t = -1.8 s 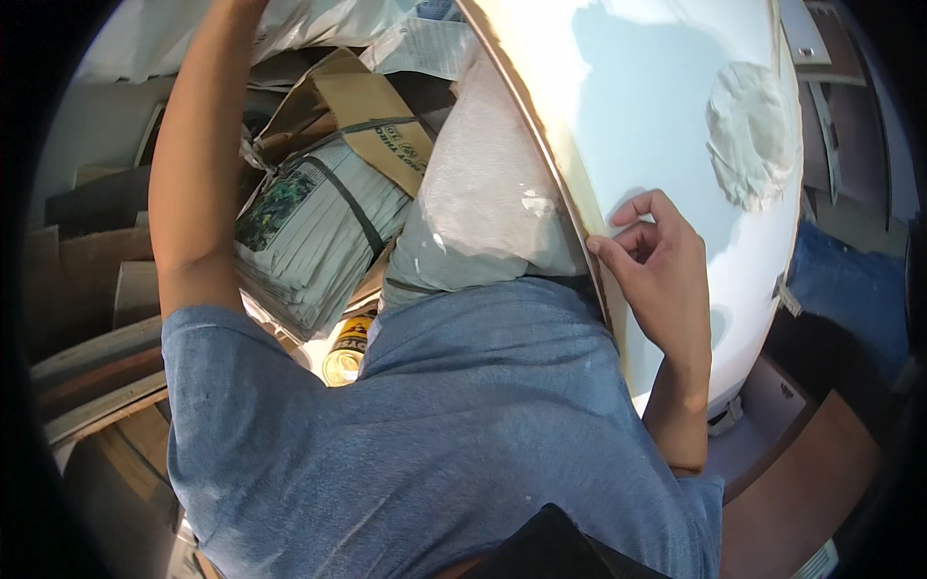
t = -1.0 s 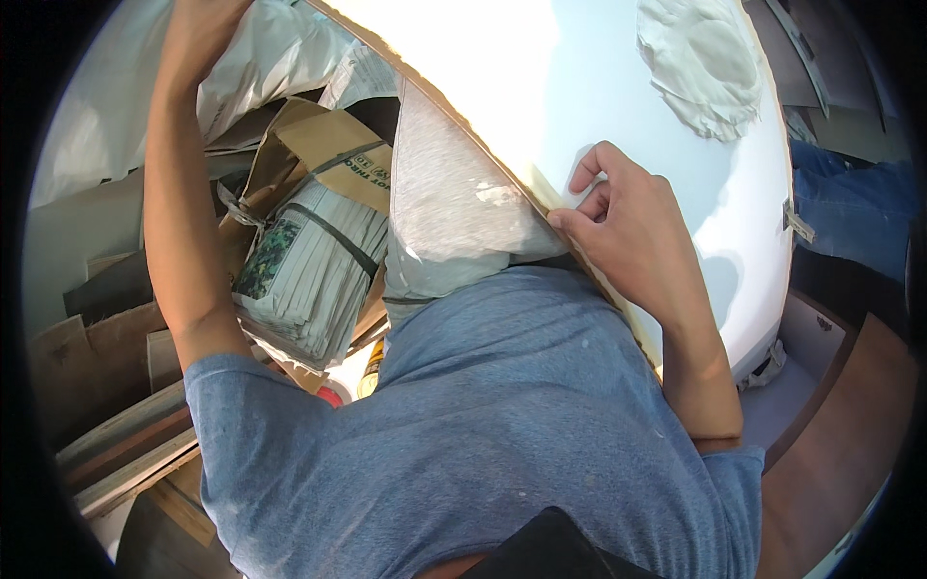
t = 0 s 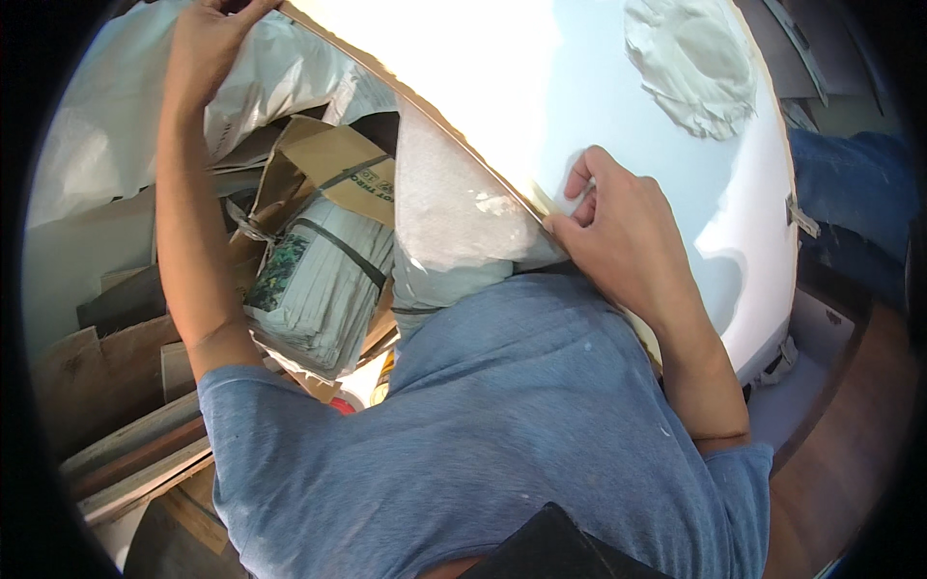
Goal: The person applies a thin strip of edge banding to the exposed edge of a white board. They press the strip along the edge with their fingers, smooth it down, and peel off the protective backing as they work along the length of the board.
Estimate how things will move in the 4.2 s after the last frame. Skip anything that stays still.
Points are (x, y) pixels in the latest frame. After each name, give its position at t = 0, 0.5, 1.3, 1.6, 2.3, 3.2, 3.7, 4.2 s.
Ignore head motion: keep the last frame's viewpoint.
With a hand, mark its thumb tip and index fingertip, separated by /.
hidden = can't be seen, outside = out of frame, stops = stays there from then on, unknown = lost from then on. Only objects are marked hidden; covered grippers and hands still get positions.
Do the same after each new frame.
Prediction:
thin cream edge banding strip: (521, 185) (520, 185) (522, 192) (525, 193) (531, 199) (534, 206) stops
left hand: outside/(265, 4) outside/(268, 6) (383, 56)/(340, 47) (431, 92)/(376, 71) outside (432, 188)/(484, 128) (403, 167)/(465, 119) (407, 166)/(473, 126)

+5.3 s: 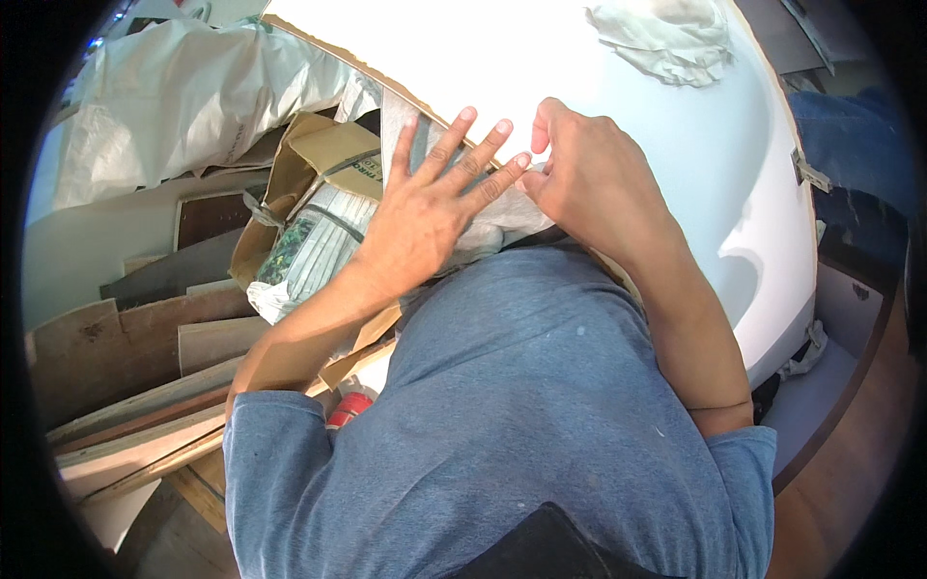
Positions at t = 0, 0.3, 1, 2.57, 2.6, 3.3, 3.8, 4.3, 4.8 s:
thin cream edge banding strip: (524, 171) (532, 189) (546, 194) (557, 210) (558, 210) (601, 253) (605, 263) (611, 270) (614, 266)
left hand: (448, 192)/(522, 159) (458, 199)/(517, 163) (515, 178)/(530, 161) (493, 150)/(531, 111) (493, 150)/(530, 110) (594, 245)/(590, 227) (588, 241)/(582, 224) stops
right hand: (535, 170)/(554, 151) (539, 174)/(554, 159) (564, 158)/(550, 147) (603, 225)/(591, 228) (605, 222)/(591, 225) (632, 222)/(608, 201) (645, 299)/(640, 279) (661, 313)/(643, 299) (675, 310)/(655, 274)

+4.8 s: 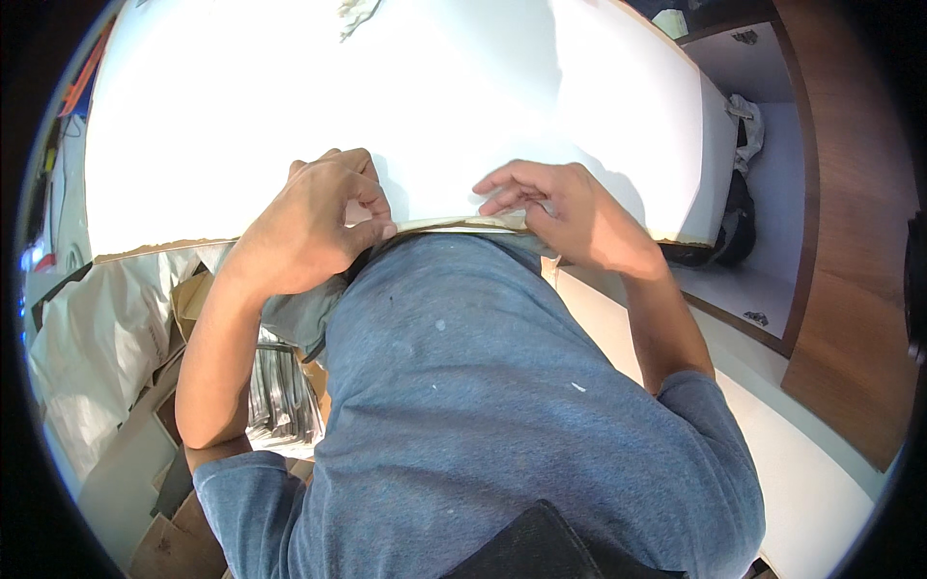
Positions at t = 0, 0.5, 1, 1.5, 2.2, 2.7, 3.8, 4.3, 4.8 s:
thin cream edge banding strip: (432, 223) (438, 226) (446, 229) (451, 245) (444, 234) (413, 233) (344, 230) (351, 225) (352, 226)
left hand: (384, 228)/(372, 221) (377, 229)/(369, 218) (376, 233)/(371, 224) (367, 240)/(362, 227) (372, 240)/(369, 230) (380, 235)/(371, 227) (223, 249)/(214, 227) (244, 254)/(238, 226) (252, 255)/(251, 225)
right hand: (537, 207)/(488, 194) (552, 228)/(531, 214) (536, 234)/(537, 232) (542, 261)/(544, 257) (594, 204)/(581, 186) (450, 254)/(438, 218) (440, 232)/(465, 234) (433, 226)/(458, 229) (436, 228)/(458, 228)

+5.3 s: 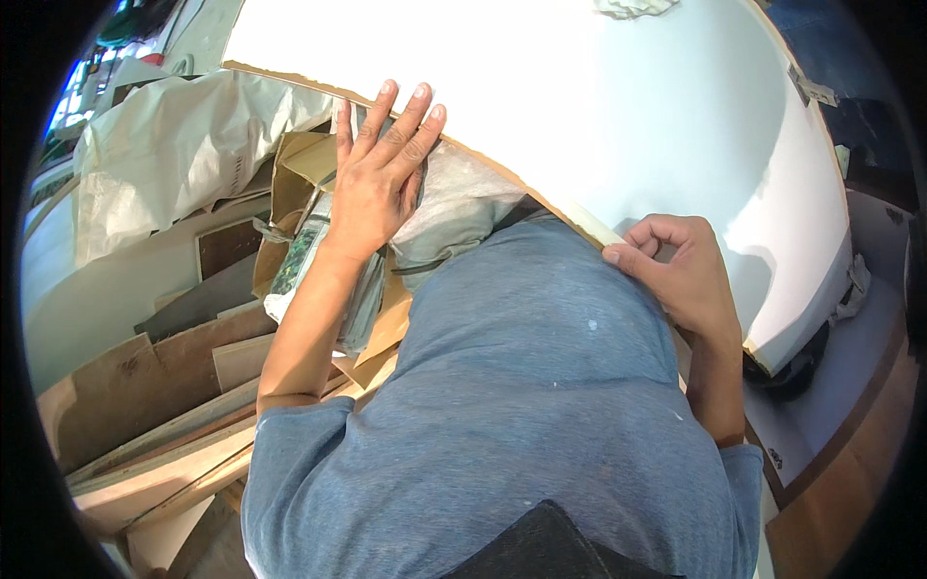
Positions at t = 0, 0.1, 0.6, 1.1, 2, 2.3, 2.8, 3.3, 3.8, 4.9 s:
thin cream edge banding strip: (524, 181) (523, 183) (529, 177) (532, 179) (539, 186) (540, 186) (539, 186) (541, 189) (571, 199) (492, 148)
left hand: (413, 152)/(447, 111) (415, 154)/(451, 117) (420, 157)/(460, 131) (420, 156)/(459, 130) (451, 184)/(516, 165) (453, 188)/(517, 166) unknown
right hand: (610, 252)/(620, 261) (608, 248)/(619, 258) (607, 233)/(623, 243) (609, 231)/(623, 242) (609, 230)/(619, 242) (611, 231)/(620, 243) (611, 230)/(620, 242) (607, 229)/(619, 242) (618, 231)/(627, 247) (522, 123)/(535, 144)

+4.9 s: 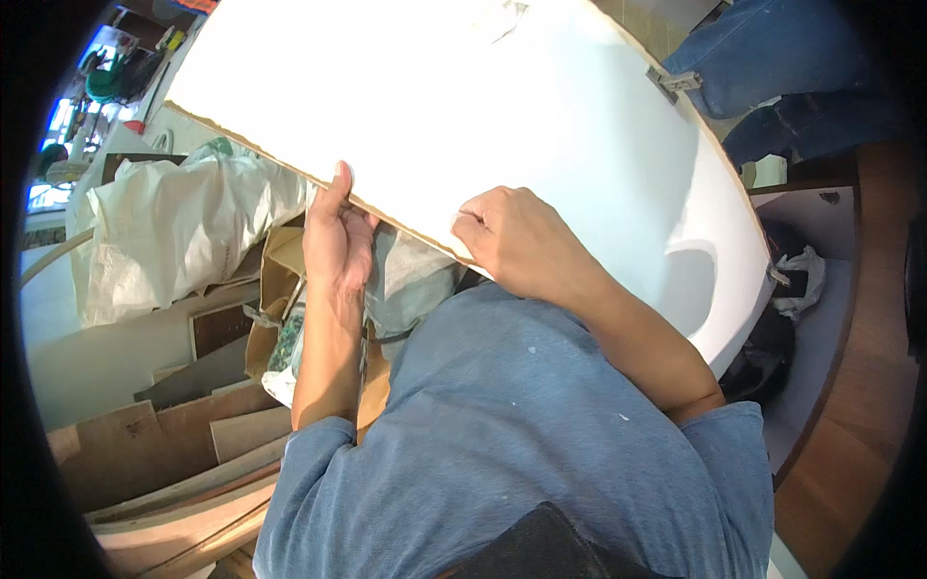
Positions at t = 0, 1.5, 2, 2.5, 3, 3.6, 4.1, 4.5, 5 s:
thin cream edge banding strip: (442, 242) (470, 254) (480, 268) (525, 300) (517, 300) (513, 305) (508, 293) (530, 304) (530, 308)
left hand: (339, 165)/(357, 157) (412, 236)/(426, 222) (401, 242)/(410, 232) (384, 244)/(393, 226) (375, 233)/(389, 217) (377, 228)/(385, 213) (380, 238)/(389, 225) stops
right hand: (461, 221)/(475, 235) (452, 212)/(444, 201) (468, 189)/(457, 174) (621, 358)/(621, 317) (575, 332)/(570, 328) (571, 353)/(573, 347) (663, 349)/(662, 324) (623, 360)/(624, 334) (624, 363)/(623, 361)

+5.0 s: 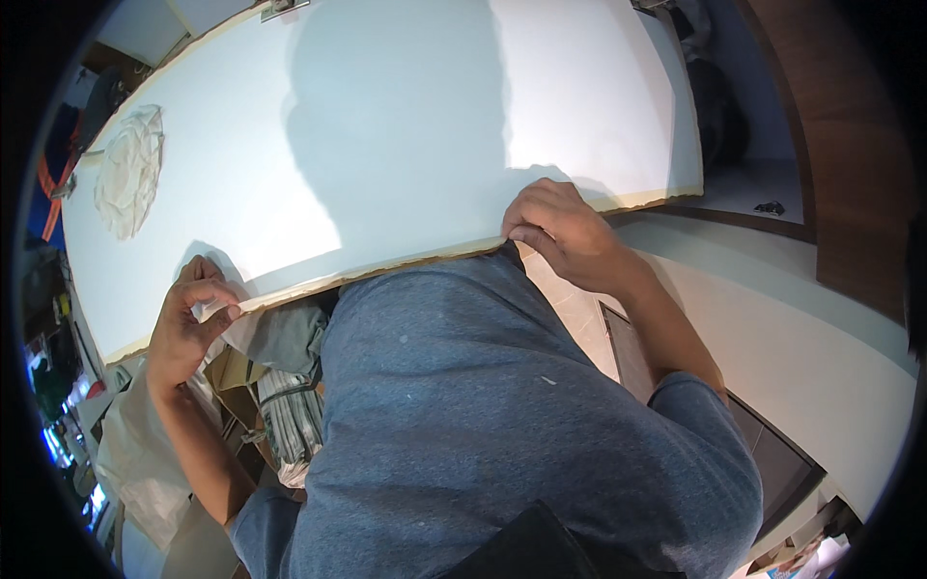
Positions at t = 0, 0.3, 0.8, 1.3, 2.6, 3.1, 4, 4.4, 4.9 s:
thin cream edge banding strip: (369, 268) (376, 268) (381, 260) (396, 254) (332, 275) stops
left hand: (237, 318)/(225, 309) (236, 317)/(225, 305) (239, 317)/(229, 304) (235, 329)/(225, 310) (256, 297)/(251, 289) (253, 298)/(250, 267) (284, 300)/(276, 287) (287, 297)/(277, 289) (288, 288)/(246, 278)
right hand: (515, 234)/(515, 233) (530, 228)/(529, 235) (532, 213)/(516, 210) (602, 205)/(564, 179) (606, 241)/(607, 220) (615, 239)/(624, 223) (592, 213)/(606, 210) stops

